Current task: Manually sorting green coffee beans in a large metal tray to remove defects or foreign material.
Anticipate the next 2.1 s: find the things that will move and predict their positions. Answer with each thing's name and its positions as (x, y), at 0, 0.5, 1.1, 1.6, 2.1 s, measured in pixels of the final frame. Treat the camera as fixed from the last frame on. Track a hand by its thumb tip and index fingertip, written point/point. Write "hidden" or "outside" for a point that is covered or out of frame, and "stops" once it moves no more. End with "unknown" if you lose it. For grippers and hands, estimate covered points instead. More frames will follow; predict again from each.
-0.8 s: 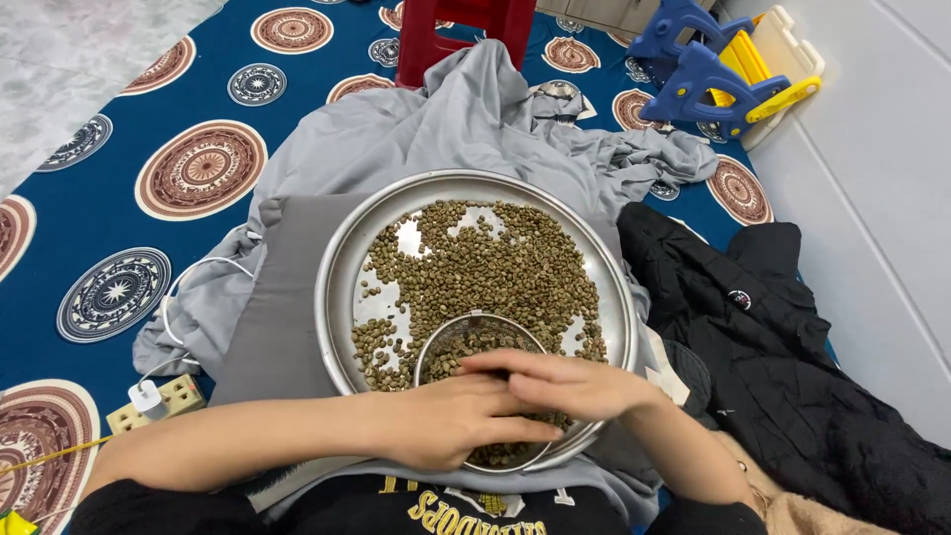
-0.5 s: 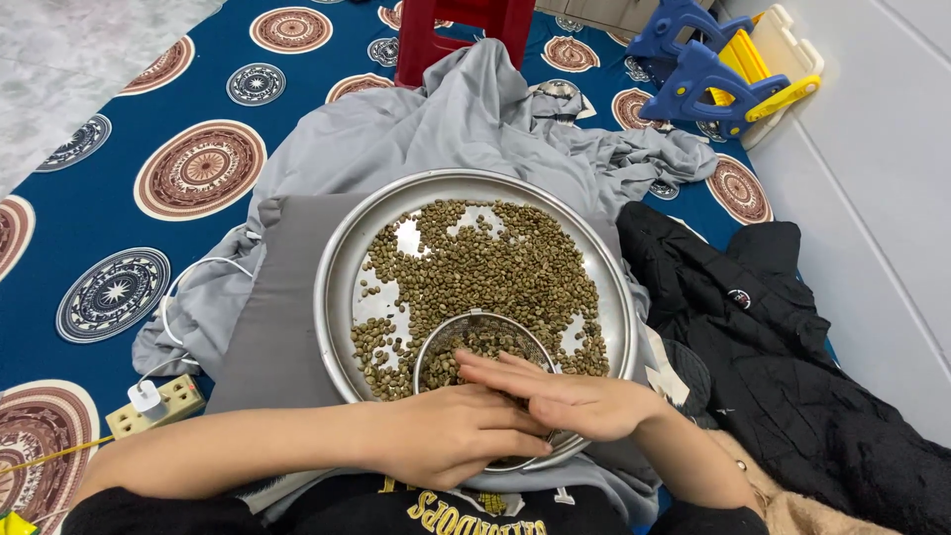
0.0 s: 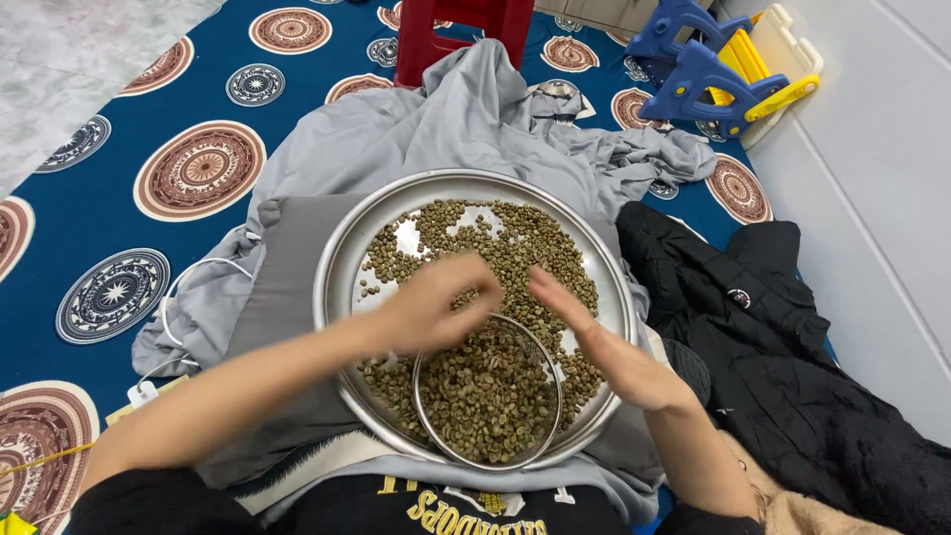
loose green coffee beans: (490, 262) (479, 268) (477, 276) stops
left hand: (489, 302)/(496, 302) (495, 221)/(481, 204) (407, 259)/(402, 256) (445, 257)/(447, 257) (443, 231)/(444, 228)
right hand: (595, 334)/(532, 284) (624, 289)/(566, 252) (575, 273)/(537, 253) (472, 229)/(466, 227) (471, 235)/(470, 235)

